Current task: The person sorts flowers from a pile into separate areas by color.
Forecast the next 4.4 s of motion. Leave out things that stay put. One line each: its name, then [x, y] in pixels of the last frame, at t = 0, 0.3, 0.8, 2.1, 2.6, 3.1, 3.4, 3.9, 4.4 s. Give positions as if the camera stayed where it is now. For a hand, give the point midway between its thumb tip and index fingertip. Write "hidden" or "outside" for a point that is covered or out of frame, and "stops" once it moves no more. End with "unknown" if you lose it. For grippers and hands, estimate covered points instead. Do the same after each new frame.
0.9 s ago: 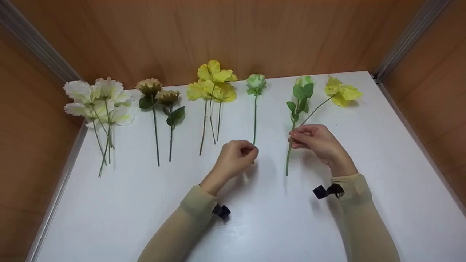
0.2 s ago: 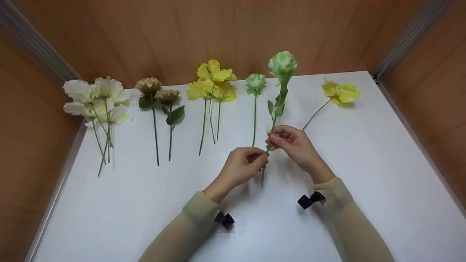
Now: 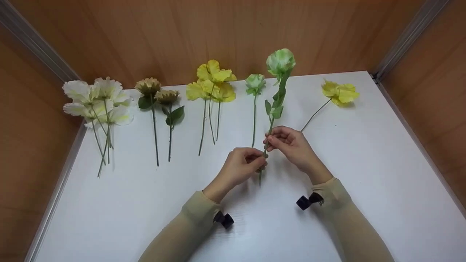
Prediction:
green flower with leafy stem: [276, 106] [273, 103] [265, 105] [268, 99] [267, 107] stops
yellow flower with thin stem: [329, 101] [329, 101] [329, 101] [332, 101] [332, 101] [332, 102] [334, 101] [329, 85] [270, 89]
left hand: [263, 159] [261, 158] [259, 160] [257, 130] [262, 135] [262, 136] [262, 141] [238, 132] [225, 137]
right hand: [264, 139] [261, 138] [257, 142] [306, 123] [310, 131] [312, 131] [316, 129] [313, 122] [263, 134]

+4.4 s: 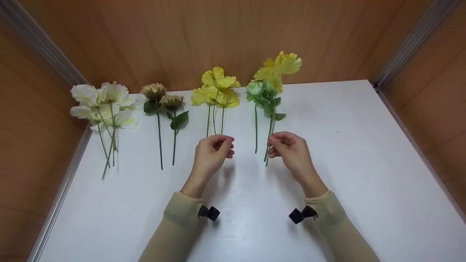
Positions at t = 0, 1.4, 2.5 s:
yellow flower with thin stem: [275, 95] [233, 98] [212, 98]
left hand: [230, 141] [236, 145] [210, 127]
right hand: [267, 139] [232, 166] [260, 155]

